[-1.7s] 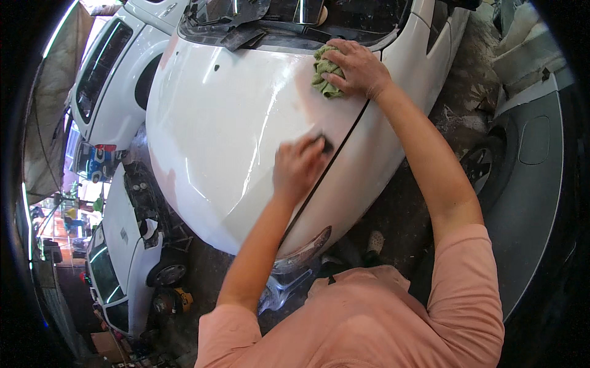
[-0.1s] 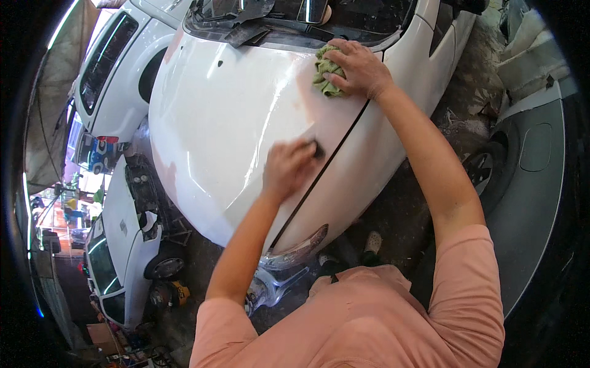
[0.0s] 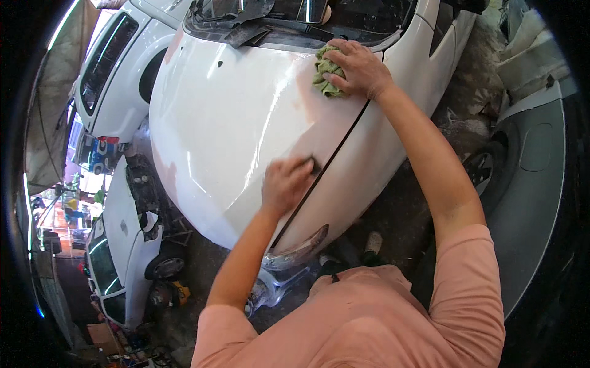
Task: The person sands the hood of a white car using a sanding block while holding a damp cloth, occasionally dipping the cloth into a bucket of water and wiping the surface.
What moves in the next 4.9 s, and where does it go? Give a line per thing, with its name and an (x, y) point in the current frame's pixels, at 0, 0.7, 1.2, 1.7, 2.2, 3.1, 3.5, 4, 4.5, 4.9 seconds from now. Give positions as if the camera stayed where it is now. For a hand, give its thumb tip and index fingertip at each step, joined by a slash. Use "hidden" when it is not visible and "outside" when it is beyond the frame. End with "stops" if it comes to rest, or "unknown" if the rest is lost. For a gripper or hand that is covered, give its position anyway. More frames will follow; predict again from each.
black sanding block: (313, 166) (313, 146) (318, 115) (328, 112) (346, 122) (348, 109) (336, 110) (351, 109) (337, 118) (317, 139)
left hand: (309, 177)/(309, 163) (309, 161)/(310, 146) (315, 137)/(315, 121) (324, 139)/(326, 122) (337, 139)/(344, 125) (341, 137)/(346, 122) (332, 130)/(333, 116) (349, 129)/(350, 113) (342, 140)/(340, 126) (322, 157)/(321, 143)

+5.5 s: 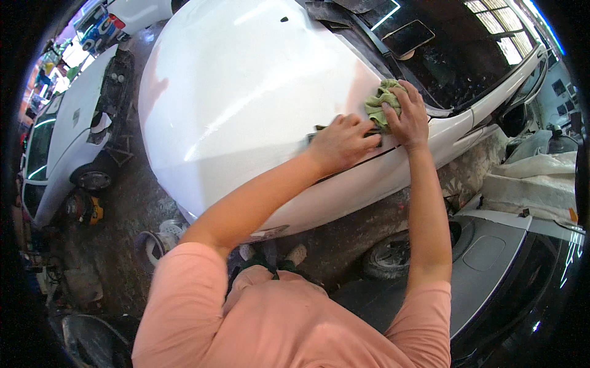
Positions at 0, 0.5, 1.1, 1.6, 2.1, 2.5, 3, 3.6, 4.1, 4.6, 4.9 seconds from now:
green cloth: (382, 105) (382, 103) (382, 104) (311, 107) (264, 119) (264, 119) (279, 109) stops
black sanding block: (371, 135) (374, 145) (377, 139) (251, 179) (250, 161) (304, 168) (294, 165) (346, 138) (405, 123) (395, 122) (411, 119)
left hand: (360, 155)/(369, 141) (363, 163)/(372, 152) (370, 158)/(379, 146) (253, 192)/(251, 177) (259, 165)/(250, 145) (310, 169)/(300, 161) (293, 123)/(292, 93) (286, 109)/(283, 87) (285, 115)/(281, 89) stops
right hand: (386, 106)/(392, 89) (386, 106)/(393, 90) (384, 106)/(392, 91) (296, 115)/(306, 96) (263, 181)/(266, 157) (302, 192)/(314, 176) (300, 178)/(302, 162) (344, 162)/(337, 145) (397, 145)/(398, 126) (387, 143)/(392, 128) (396, 141)/(401, 125)

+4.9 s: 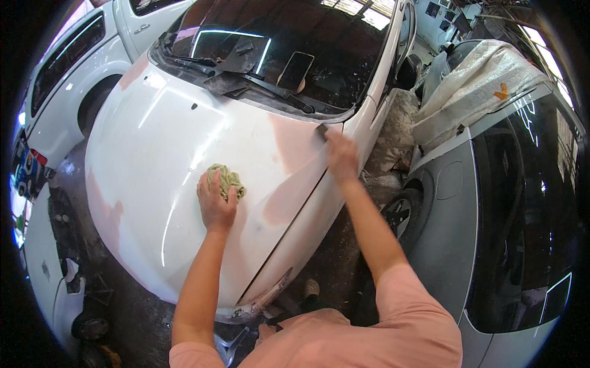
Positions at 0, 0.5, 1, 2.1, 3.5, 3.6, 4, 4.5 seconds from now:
green cloth: (225, 183) (224, 182) (224, 183) (220, 185) (301, 170) (312, 152) (325, 140) (257, 123)
black sanding block: (323, 132) (334, 125) (320, 132) (263, 208) (369, 207) (378, 208) (362, 153) (287, 139)
left hand: (230, 189)/(217, 170) (230, 189)/(216, 170) (229, 189)/(216, 170) (227, 189)/(213, 172) (298, 183)/(303, 167) (309, 167)/(314, 151) (321, 153)/(323, 136) (260, 127)/(251, 116)
right hand: (322, 155)/(318, 142) (329, 141)/(331, 132) (318, 147)/(318, 137) (283, 209)/(279, 197) (367, 216)/(371, 205) (373, 211)/(377, 201) (359, 173)/(359, 157) (290, 150)/(282, 140)

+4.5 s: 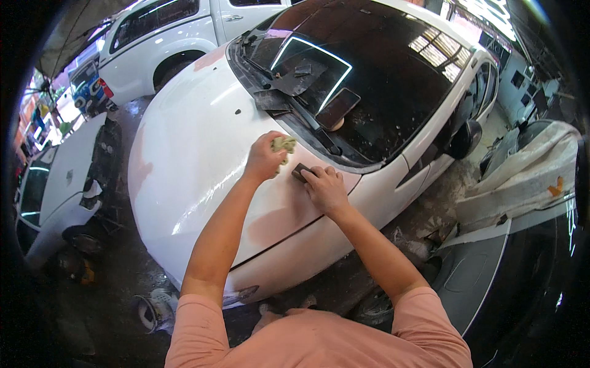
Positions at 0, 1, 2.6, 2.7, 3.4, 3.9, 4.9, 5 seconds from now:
green cloth: (282, 147) (237, 177) (279, 158) (292, 156) (291, 149) (345, 152) (346, 127) (343, 128)
black sanding block: (302, 173) (294, 149) (289, 204) (289, 204) (286, 182) (293, 152) (311, 182) (292, 165)
left hand: (285, 151)/(282, 138) (258, 186)/(238, 161) (277, 161)/(266, 145) (289, 157)/(278, 143) (290, 183)/(278, 170) (293, 161)/(289, 148) (317, 182)/(311, 169) (298, 167)/(294, 158)
right hand: (309, 184)/(305, 171) (315, 169)/(315, 157) (303, 171)/(304, 154) (308, 170)/(308, 152) (296, 159)/(289, 147) (344, 158)/(337, 152) (346, 126)/(340, 122) (343, 128)/(338, 124)

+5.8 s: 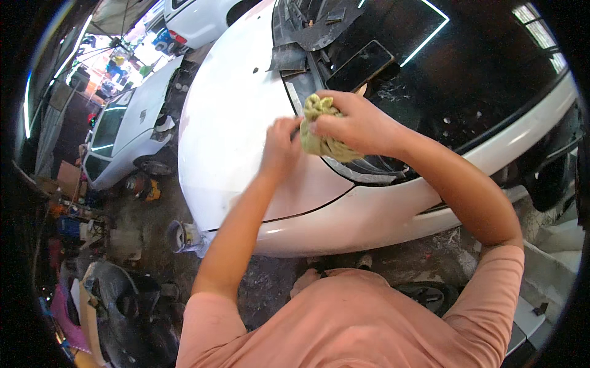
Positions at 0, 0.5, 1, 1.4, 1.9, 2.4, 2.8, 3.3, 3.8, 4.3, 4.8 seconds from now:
green cloth: (324, 127) (278, 107) (438, 140) (429, 140) (422, 133) (416, 143) stops
black sanding block: (296, 132) (301, 150) (305, 170) (306, 172) (298, 118) (320, 153) (328, 179) (300, 151) (331, 181) (321, 168) (313, 153)
left hand: (303, 137)/(303, 122) (319, 146)/(320, 134) (309, 176)/(314, 157) (309, 180)/(311, 162) (306, 131)/(302, 116) (321, 163)/(318, 146) (331, 184)/(329, 167) (308, 154)/(301, 143) (334, 181)/(329, 166) (330, 168)/(325, 155) (322, 159)/(315, 144)
right hand: (316, 124)/(318, 120) (273, 103)/(285, 93) (435, 130)/(444, 123) (425, 132)/(441, 128) (415, 130)/(430, 125) (411, 141)/(423, 132) (406, 147)/(420, 133) stops

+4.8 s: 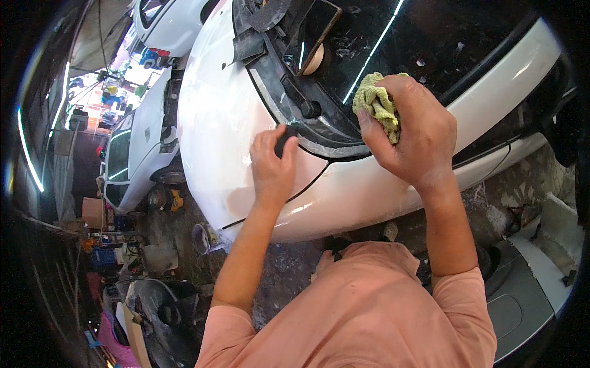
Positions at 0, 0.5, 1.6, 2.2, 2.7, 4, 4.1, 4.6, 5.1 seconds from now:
green cloth: (376, 105) (380, 105) (385, 101) (386, 91) (398, 89) stops
black sanding block: (285, 139) (302, 162) (277, 157) (264, 101) (275, 142) (275, 106) (273, 105) (272, 101) (263, 95)
left hand: (294, 143)/(283, 129) (306, 163)/(296, 148) (281, 166)/(276, 147) (268, 105)/(263, 93) (276, 146)/(272, 132) (274, 115)/(274, 100) (269, 111)/(269, 98) (275, 109)/(273, 94) (262, 103)/(264, 89)
right hand: (366, 114)/(378, 89) (367, 111)/(381, 90) (376, 105)/(388, 87) (377, 87)/(393, 76) (388, 85)/(406, 76) (385, 88)/(406, 76) stops

